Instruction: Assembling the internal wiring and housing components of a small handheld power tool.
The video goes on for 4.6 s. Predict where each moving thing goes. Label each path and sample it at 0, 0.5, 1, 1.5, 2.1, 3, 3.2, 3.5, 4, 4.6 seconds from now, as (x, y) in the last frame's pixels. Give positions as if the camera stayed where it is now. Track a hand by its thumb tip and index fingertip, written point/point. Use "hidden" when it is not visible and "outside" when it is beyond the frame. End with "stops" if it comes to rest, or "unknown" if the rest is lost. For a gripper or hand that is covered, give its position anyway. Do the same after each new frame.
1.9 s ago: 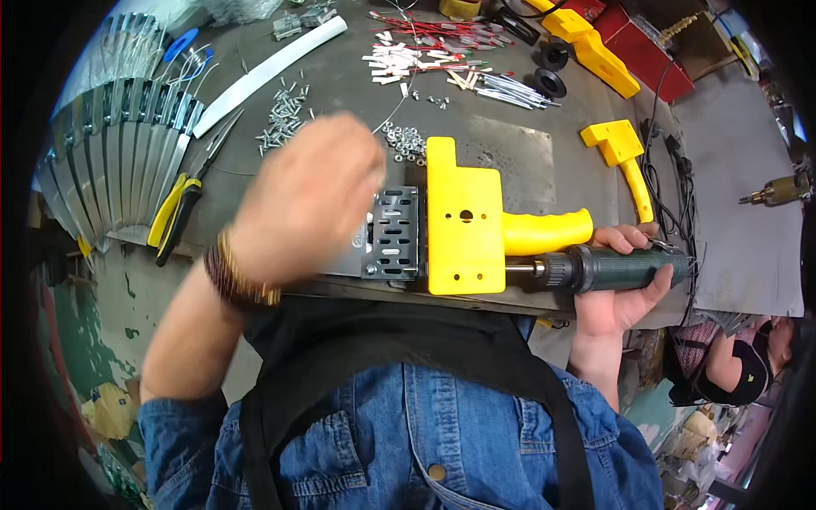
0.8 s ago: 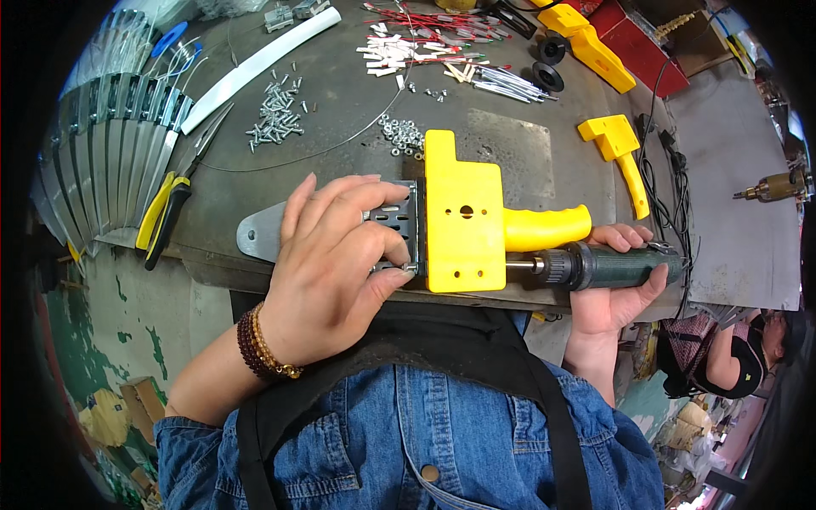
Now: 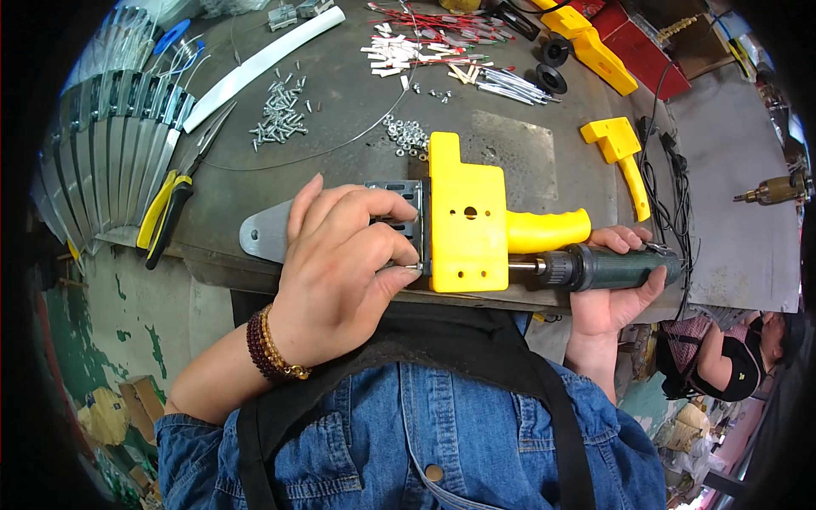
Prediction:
yellow tool housing with metal heating plate: (458, 227) (457, 229) (456, 257) (450, 258) (450, 259) (452, 260) (454, 262) stops
dark green electric screwdriver: (608, 266) (613, 274) (644, 265) (619, 242) (612, 236) stops
left hand: (393, 277)/(392, 267) (391, 275)/(392, 268) (393, 300)/(397, 291) (423, 216)/(419, 195) (380, 153)/(386, 145) (381, 222)/(384, 212) (385, 223)/(386, 213) (390, 226)/(392, 207) (396, 229)/(400, 208) (394, 227)/(404, 212)
right hand: (669, 280)/(653, 235) (672, 297)/(663, 247) (712, 277)/(697, 242) (681, 251)/(668, 211) (679, 253)/(663, 204) (673, 255)/(662, 211) (676, 258)/(665, 218) (678, 259)/(668, 216) (674, 254)/(664, 213) (674, 249)/(661, 214)

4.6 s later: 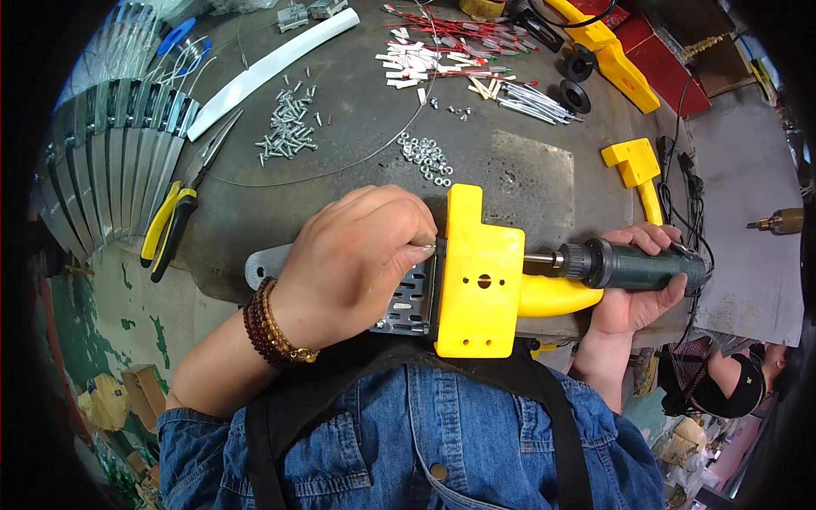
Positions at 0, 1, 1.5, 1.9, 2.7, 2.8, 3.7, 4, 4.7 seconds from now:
yellow tool housing with metal heating plate: (469, 289) (521, 277) (494, 292) (459, 259) (466, 265) (461, 266) (465, 273) stops
dark green electric screwdriver: (627, 266) (674, 282) (741, 362) (714, 344) (622, 300) (622, 300) (620, 299) hidden hidden
yellow and black needle-nose pliers: (180, 207) (180, 207) (180, 207) (180, 207) (180, 207) (180, 207) (119, 202) (124, 268) (274, 323)
left hand: (405, 255)/(416, 241) (399, 309)/(408, 225) (390, 297)/(422, 238) (364, 303)/(368, 246) (394, 310)/(400, 291) (392, 310)/(400, 291) (86, 264)/(80, 241) (82, 259)/(103, 172) (142, 217)/(229, 34)
right hand: (685, 285)/(676, 246) (727, 321)/(726, 275) (735, 437)/(760, 350) (723, 388)/(720, 291) (693, 308)/(680, 264) (693, 311)/(680, 265) (691, 317)/(679, 263) unknown

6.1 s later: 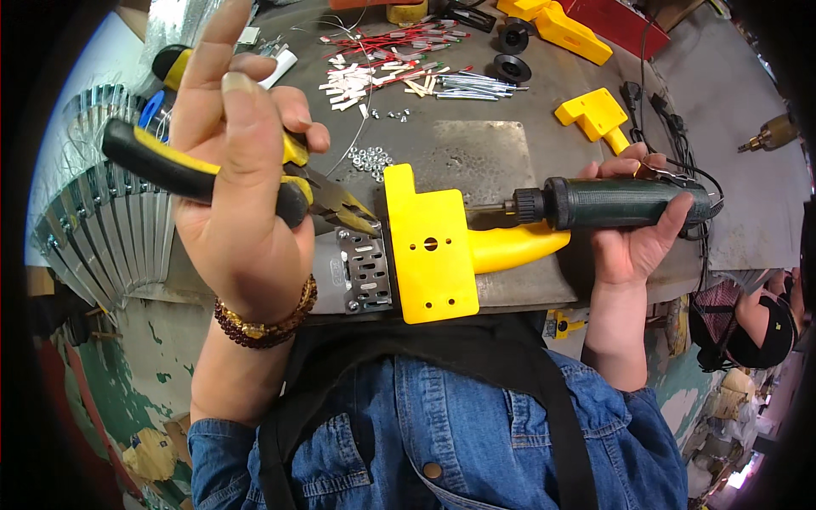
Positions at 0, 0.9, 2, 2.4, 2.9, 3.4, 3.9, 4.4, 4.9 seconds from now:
yellow tool housing with metal heating plate: (422, 258) (422, 258) (453, 243) (447, 258) (447, 258) (447, 258) (447, 258) (435, 249) (432, 263)
dark green electric screwdriver: (606, 204) (694, 266) (683, 176) stops
yellow and black needle-nose pliers: (274, 178) (112, 246) hidden hidden (187, 256) stops
strip of green QC stickers: (281, 64) (281, 64) (236, 104) (269, 96) (384, 205) (359, 214) (337, 242) (248, 98) (248, 98)
left hand: (211, 104)/(235, 20) (75, 233)/(84, 197) (210, 154)/(203, 129) (245, 102)/(268, 69) (340, 190)/(384, 155) (354, 295)/(384, 210) (386, 274)/(396, 254) (391, 317)/(390, 217) (366, 319)/(364, 231)
right hand: (695, 210)/(663, 159) (762, 306)/(762, 243) (543, 236)/(545, 220) (519, 225)/(526, 191) (477, 217)/(486, 182) (470, 249)/(476, 220) (459, 285)/(464, 269) (536, 304)/(534, 301) (510, 308)/(492, 255)

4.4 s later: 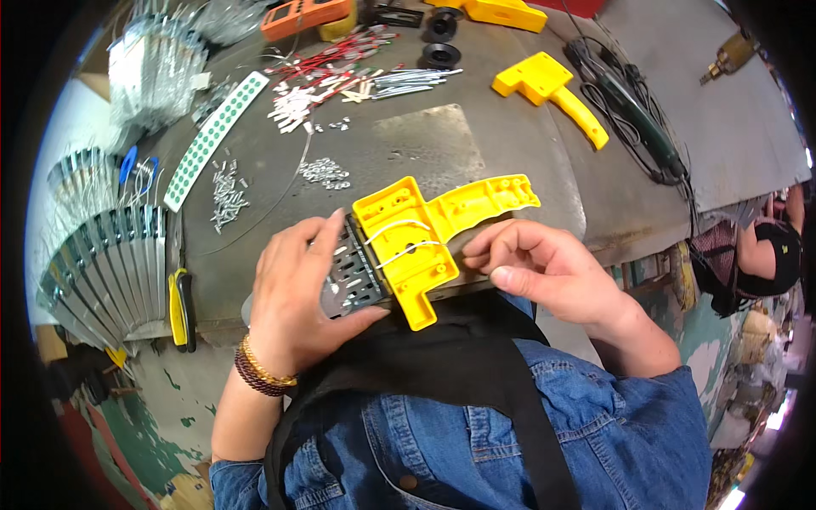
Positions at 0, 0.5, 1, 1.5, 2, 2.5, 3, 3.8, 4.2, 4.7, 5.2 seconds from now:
yellow tool housing with metal heating plate: (396, 242) (386, 253) (379, 253) (398, 250) (377, 251) (385, 248) (405, 254) (410, 252) (420, 268) (417, 251) (419, 254)
indicator lamp with red and black leads: hidden hidden hidden hidden hidden (303, 152) (352, 201) (346, 174) (346, 181) (335, 148) (335, 148)
left hand: (366, 314)/(342, 218) (339, 318)/(306, 232) (350, 304)/(328, 230) (364, 250)/(352, 230) (324, 208)/(318, 205) (349, 247)/(325, 208) (379, 284)/(362, 206) (391, 274)/(363, 216) (406, 232)/(364, 218) (394, 273)/(372, 213) (393, 274)/(372, 216)
right hand: (496, 274)/(494, 272) (460, 281)/(438, 233) (477, 89)/(472, 81) (359, 91)/(357, 83) (393, 179)/(365, 173) (387, 172)/(377, 171) (405, 218)/(395, 208) (388, 225)/(414, 219) (393, 193)/(406, 194) (401, 34)/(388, 25) (401, 222)/(372, 210)

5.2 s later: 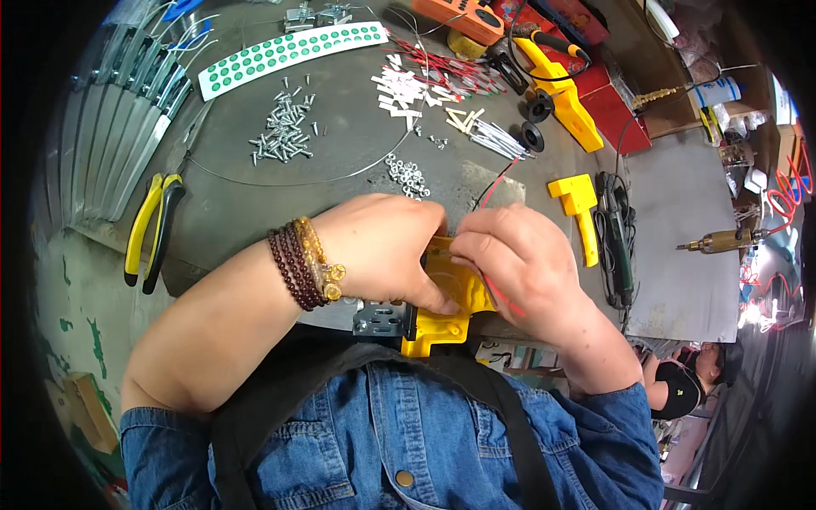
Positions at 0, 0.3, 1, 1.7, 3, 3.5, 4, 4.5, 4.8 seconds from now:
yellow tool housing with metal heating plate: (440, 291) (442, 296) (441, 296) (431, 303) (431, 288) (427, 293) (450, 320) stops
indicator lamp with red and black leads: (488, 193) (488, 193) (488, 193) (488, 193) (490, 244) (509, 271) (525, 207) (531, 221) (514, 211)
indicator lamp with red and black leads: (495, 288) (450, 255) (487, 247) hidden (453, 209) (428, 234) (450, 219) (423, 276) (442, 235)
left hand: (435, 305)/(423, 240) (437, 303)/(421, 244) (440, 303)/(417, 241) (456, 272)/(416, 241) (436, 233)/(421, 224) (449, 239)/(444, 224) (453, 220)/(441, 214) (425, 219)/(424, 214) (311, 459)/(296, 454)
right hand: (475, 269)/(466, 249) (460, 270)/(459, 248) (441, 257)/(463, 251) (426, 257)/(444, 249) (500, 245)/(500, 231) (514, 274)/(514, 264) (474, 246)/(475, 221) (444, 252)/(441, 237) (449, 232)/(438, 232)

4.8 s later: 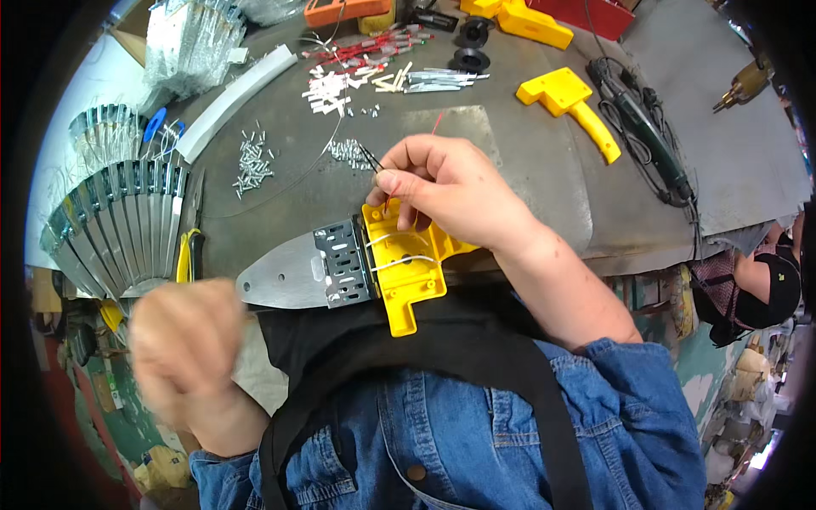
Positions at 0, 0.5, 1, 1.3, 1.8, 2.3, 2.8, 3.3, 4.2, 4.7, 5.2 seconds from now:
indicator lamp with red and black leads: (433, 131) (442, 137) (430, 147) (427, 148) (425, 149) (420, 156) (419, 155) (424, 140) (423, 136) (413, 158) (415, 157)
indicator lamp with red and black leads: (381, 185) (448, 263) (449, 273) (440, 283) (433, 288) (425, 298) (438, 288) (452, 278) (474, 250) (452, 267) (432, 283)
left hand: (230, 368)/(224, 365) (380, 244)/(377, 235) (369, 221)/(373, 204) (374, 217)/(379, 200) (372, 216)/(384, 201) (376, 214)/(383, 204) (376, 217)/(384, 213) (372, 227)/(371, 218) (391, 229)/(383, 221) (399, 234)/(394, 223) (409, 233)/(405, 223)
right hand: (381, 179)/(381, 184) (401, 211)/(405, 208) (394, 218)/(393, 214) (392, 223)/(390, 216) (393, 231)/(404, 232) (393, 239)/(398, 233) (401, 234)/(408, 225) (423, 216)/(415, 206) (423, 217)/(427, 209) (429, 219)/(434, 207) (444, 222)/(441, 208)

